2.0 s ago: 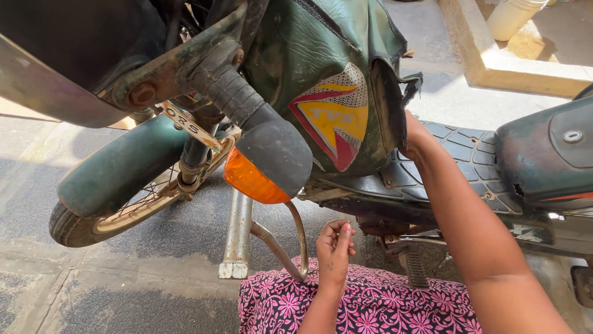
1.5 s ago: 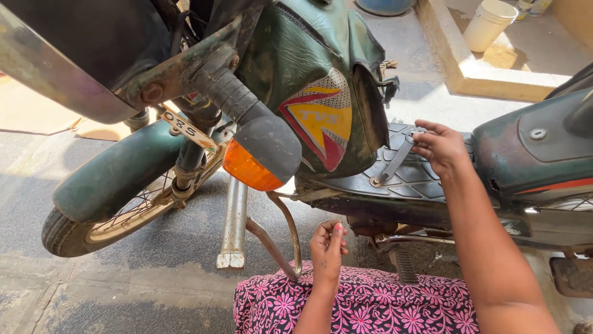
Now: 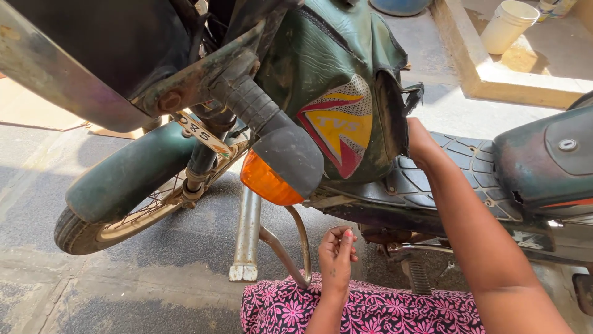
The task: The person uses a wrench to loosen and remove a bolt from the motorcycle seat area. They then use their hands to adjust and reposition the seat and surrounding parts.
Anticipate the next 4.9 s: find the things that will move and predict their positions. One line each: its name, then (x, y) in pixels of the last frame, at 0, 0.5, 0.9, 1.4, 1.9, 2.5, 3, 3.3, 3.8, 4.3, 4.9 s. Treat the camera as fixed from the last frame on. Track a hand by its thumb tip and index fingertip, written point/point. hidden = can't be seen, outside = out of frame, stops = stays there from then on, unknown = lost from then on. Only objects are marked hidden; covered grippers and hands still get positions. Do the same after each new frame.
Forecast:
flat metal wrench: (409, 150) (411, 128) (414, 171) (414, 175) (415, 176) (410, 174) (403, 171) (393, 174) (389, 180) (410, 188) (405, 198)
right hand: (388, 131)/(383, 130) (415, 120)/(416, 105) (442, 155)/(445, 146) (442, 162)/(444, 153) (441, 163)/(444, 155) (430, 159)/(435, 151) (419, 151)/(418, 144) (409, 151)/(409, 144) (402, 184)/(391, 169) (418, 196)/(416, 182) (410, 205)/(409, 191)

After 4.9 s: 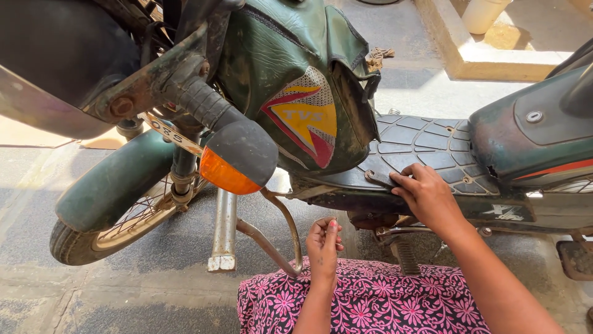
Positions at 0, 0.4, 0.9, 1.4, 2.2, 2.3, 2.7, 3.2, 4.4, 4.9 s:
flat metal wrench: (388, 183) (390, 182) (391, 183) (391, 182) (399, 174) (401, 174) (388, 159) (371, 156) hidden (387, 153)
right hand: (393, 189)/(392, 175) (397, 190)/(395, 176) (396, 193)/(394, 177) (397, 190)/(394, 176) (414, 183)/(410, 165) (426, 182)/(423, 163) (407, 151)/(409, 136) (369, 133)/(367, 119) (361, 140)/(362, 122) (395, 136)/(396, 118)

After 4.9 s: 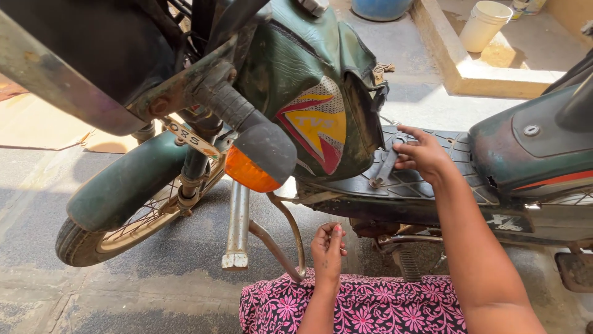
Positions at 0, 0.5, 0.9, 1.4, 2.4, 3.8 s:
flat metal wrench: (388, 162) (392, 167) (401, 163) (432, 159) (418, 162) (415, 162)
left hand: (338, 226)/(341, 227) (342, 228)/(345, 228) (375, 211)/(372, 200) (372, 186)/(372, 181) (362, 184)/(365, 182) (359, 184)/(356, 188)
right hand: (396, 146)/(397, 129) (403, 152)/(410, 139) (410, 152)/(416, 138) (439, 148)/(442, 135) (422, 151)/(430, 136) (427, 150)/(437, 137)

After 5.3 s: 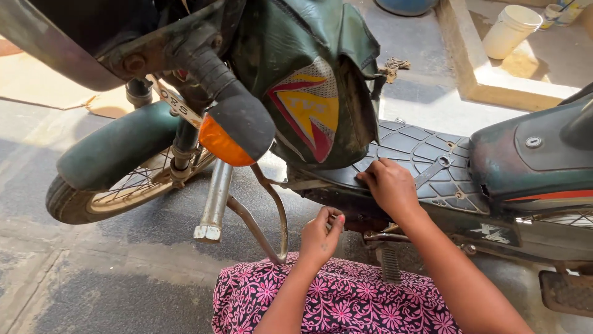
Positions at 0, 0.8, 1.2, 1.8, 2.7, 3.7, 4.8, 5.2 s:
left hand: (341, 218)/(337, 218) (337, 214)/(335, 214) (337, 213)/(335, 214) (333, 208)/(331, 209) (335, 201)/(332, 208) stops
right hand: (360, 176)/(373, 175) (365, 177)/(379, 174) (366, 177)/(375, 174) (368, 179)/(376, 173) (380, 176)/(373, 173) (367, 181)/(372, 175) (370, 182)/(373, 174) (378, 170)/(374, 165)

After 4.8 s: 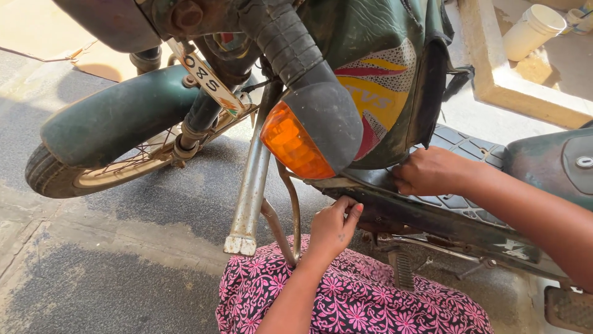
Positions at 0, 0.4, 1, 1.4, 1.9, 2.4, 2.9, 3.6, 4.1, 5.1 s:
right hand: (400, 187)/(402, 178) (411, 175)/(407, 169) (393, 180)/(407, 179) (395, 184)/(402, 177) (405, 186)/(404, 178) (398, 181)/(411, 171) (392, 178)/(408, 181) (399, 186)/(402, 180) (401, 184)/(406, 176) (405, 189)/(400, 177)

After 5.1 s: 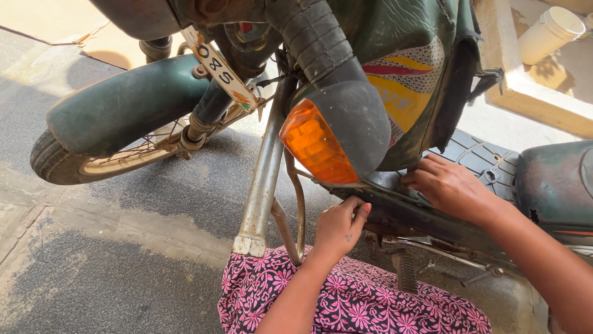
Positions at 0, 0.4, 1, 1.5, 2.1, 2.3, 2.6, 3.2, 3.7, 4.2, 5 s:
right hand: (413, 190)/(408, 178) (404, 183)/(415, 181) stops

